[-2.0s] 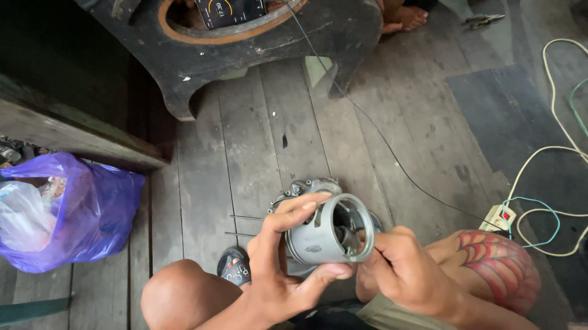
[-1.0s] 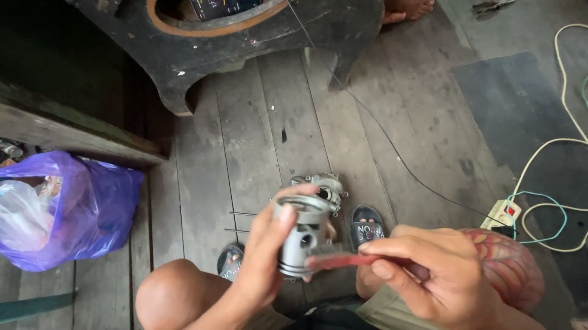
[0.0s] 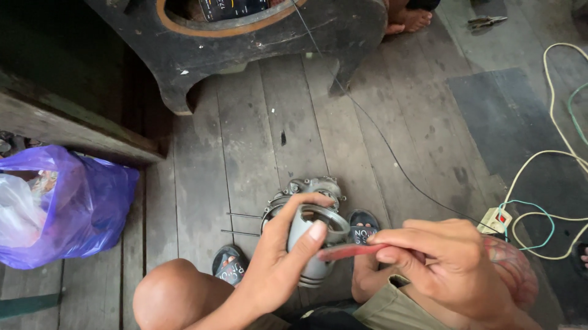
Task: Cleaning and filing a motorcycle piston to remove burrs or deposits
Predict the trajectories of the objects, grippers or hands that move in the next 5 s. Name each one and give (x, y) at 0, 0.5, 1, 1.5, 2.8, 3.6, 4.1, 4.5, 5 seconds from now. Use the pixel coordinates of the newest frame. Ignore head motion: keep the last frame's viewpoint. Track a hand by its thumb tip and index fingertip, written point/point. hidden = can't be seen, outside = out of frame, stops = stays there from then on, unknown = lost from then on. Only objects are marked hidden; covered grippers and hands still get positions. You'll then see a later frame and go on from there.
silver metal piston: (314, 244) (312, 235) (312, 246) (308, 233) (310, 233) (313, 222) (308, 232) stops
small red-handled wire brush: (363, 249) (337, 278) (354, 282) (359, 228) (355, 243) (347, 249) (347, 252) (337, 266) (349, 243)
left hand: (320, 224)/(331, 208) (309, 216)/(321, 202) (304, 224)/(323, 207) (294, 198)/(323, 197) (293, 231)/(317, 198) (299, 216)/(324, 200) (285, 217)/(331, 208) (294, 201)/(324, 205) (301, 205)/(328, 204)
right hand: (380, 253)/(374, 238) (351, 279)/(350, 277) (371, 277)/(363, 283) (376, 230)/(384, 242) (372, 246)/(374, 255) (367, 252)/(368, 260) (364, 258)/(376, 268) (350, 265)/(370, 281) (362, 248)/(379, 261)

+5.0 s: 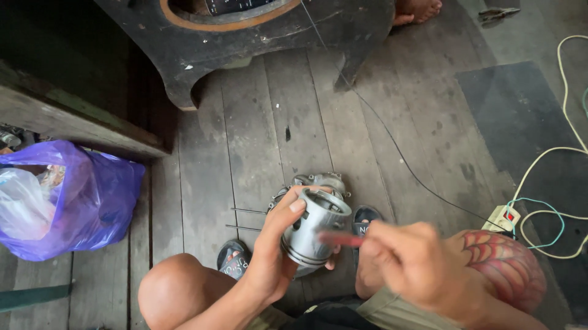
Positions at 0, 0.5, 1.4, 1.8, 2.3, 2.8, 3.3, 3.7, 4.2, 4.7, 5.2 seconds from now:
silver metal piston: (315, 228) (314, 223) (314, 223) (315, 224) (312, 216) (313, 217) (313, 217) (310, 217) (309, 217) (311, 222) (324, 242)
small red-handled wire brush: (354, 240) (352, 242) (360, 232) (359, 234) (349, 238) (335, 261) (350, 234) (329, 259) (352, 230) (356, 234) (368, 248)
left hand: (305, 202)/(333, 201) (299, 197)/(327, 195) (300, 198)/(326, 194) (301, 201)/(328, 197) (294, 191)/(317, 191) (298, 194)/(319, 189) (296, 195)/(320, 187) (296, 196)/(316, 189) (283, 209)/(314, 181) (294, 220)/(322, 187) (316, 242)/(331, 201)
right hand: (367, 246)/(384, 259) (373, 246)/(393, 262) (376, 236)/(388, 256) (375, 243)/(384, 256) (365, 241)/(384, 264) (346, 261)/(373, 276) (369, 241)/(374, 256) (339, 261)/(364, 275) (364, 233)/(378, 241) (371, 241)/(360, 236) (372, 248)/(353, 203)

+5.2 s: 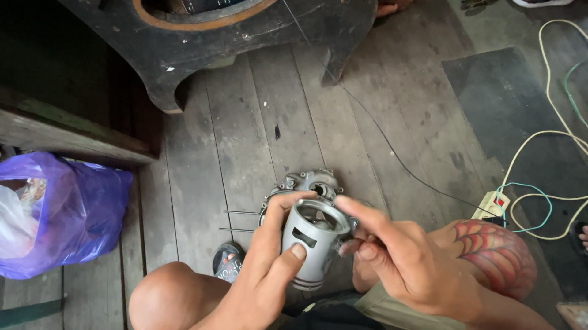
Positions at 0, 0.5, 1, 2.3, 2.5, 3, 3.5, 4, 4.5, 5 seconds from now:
silver metal piston: (311, 242) (311, 254) (308, 257) outside (332, 314) (357, 289) outside (336, 290) (302, 231) (309, 236)
small red-handled wire brush: (356, 245) (356, 264) (367, 258) (355, 206) (374, 173) (445, 259) outside outside (348, 264) (344, 244)
left hand: (302, 244)/(317, 200) (296, 250)/(330, 216) (311, 253)/(338, 220) outside/(299, 246) (332, 318)/(342, 242) (336, 268)/(381, 260) (305, 317)/outside (322, 264)/(349, 289) (283, 205)/(320, 200) (291, 212)/(320, 195)
right hand: (361, 246)/(340, 201) (362, 271)/(334, 238) (378, 265)/(341, 236) (358, 206)/(356, 214) (378, 176)/(371, 170) (458, 269)/(457, 236) outside outside/(367, 317) (352, 278)/(344, 258) (352, 253)/(343, 235)

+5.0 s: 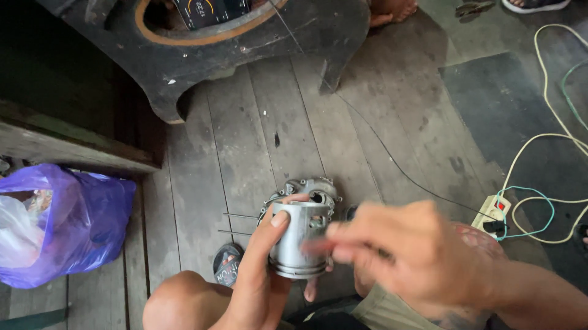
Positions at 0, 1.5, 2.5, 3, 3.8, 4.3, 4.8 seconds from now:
silver metal piston: (300, 239) (302, 265) (302, 273) (313, 265) (306, 251) (308, 258) (315, 270)
small red-handled wire brush: (333, 246) (353, 273) (352, 275) (361, 275) (362, 254) (365, 267) (367, 279)
left hand: (283, 216)/(312, 199) (327, 296)/(311, 215) (334, 305)/(317, 225) (343, 298)/(325, 224) (335, 281)/(319, 212) (337, 291)/(326, 222) (344, 298)/(332, 235)
right hand: (340, 254)/(331, 238) (340, 290)/(309, 260) (346, 293)/(309, 252) (356, 295)/(313, 236) (350, 272)/(315, 206) (370, 273)/(328, 211) (361, 285)/(331, 233)

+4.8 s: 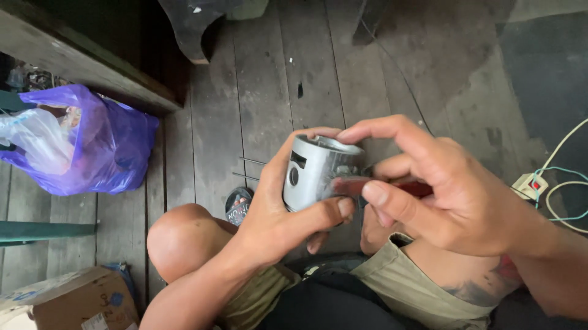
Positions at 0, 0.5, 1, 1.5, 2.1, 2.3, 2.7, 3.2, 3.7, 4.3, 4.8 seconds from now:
silver metal piston: (322, 174) (314, 159) (335, 131) (348, 121) (366, 108) (343, 128) (312, 144) (330, 125) (256, 91) (271, 104) (294, 123)
small red-handled wire brush: (377, 187) (359, 167) (412, 165) (420, 145) (431, 119) (399, 138) (372, 146) (394, 138) (402, 104) (399, 94) (353, 111)
left hand: (349, 203)/(345, 144) (341, 187)/(334, 130) (212, 92)/(338, 81) (242, 224)/(234, 228) (333, 39)/(370, 111) (315, 75)/(374, 126) (294, 116)/(347, 132) (331, 132)/(340, 99) (252, 91)/(281, 82) (269, 104)/(291, 101) (276, 102)/(308, 106)
right hand: (369, 191)/(344, 138) (357, 167)/(329, 131) (358, 157)/(331, 177) unknown

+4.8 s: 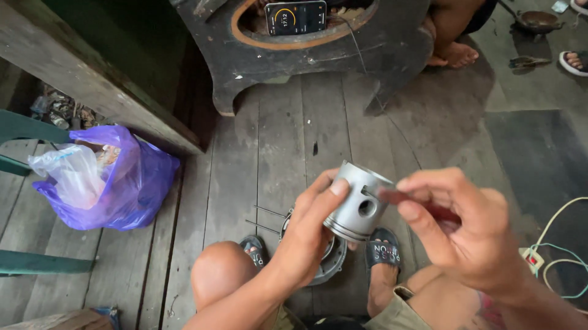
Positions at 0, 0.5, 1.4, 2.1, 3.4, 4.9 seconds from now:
silver metal piston: (357, 202) (361, 219) (361, 213) (360, 217) (376, 232) (377, 233)
small red-handled wire brush: (409, 199) (390, 240) (413, 214) (387, 242) (412, 249) (416, 262)
left hand: (349, 186)/(365, 187) (363, 203)/(371, 190) (369, 199)/(371, 178) (369, 204)/(372, 182) (401, 264)/(383, 192) (393, 266)/(405, 194)
right hand: (402, 207)/(403, 188) (398, 242)/(398, 230) (409, 225)/(407, 208) (398, 243)/(395, 231) (401, 258)/(394, 233) (412, 267)/(398, 244)

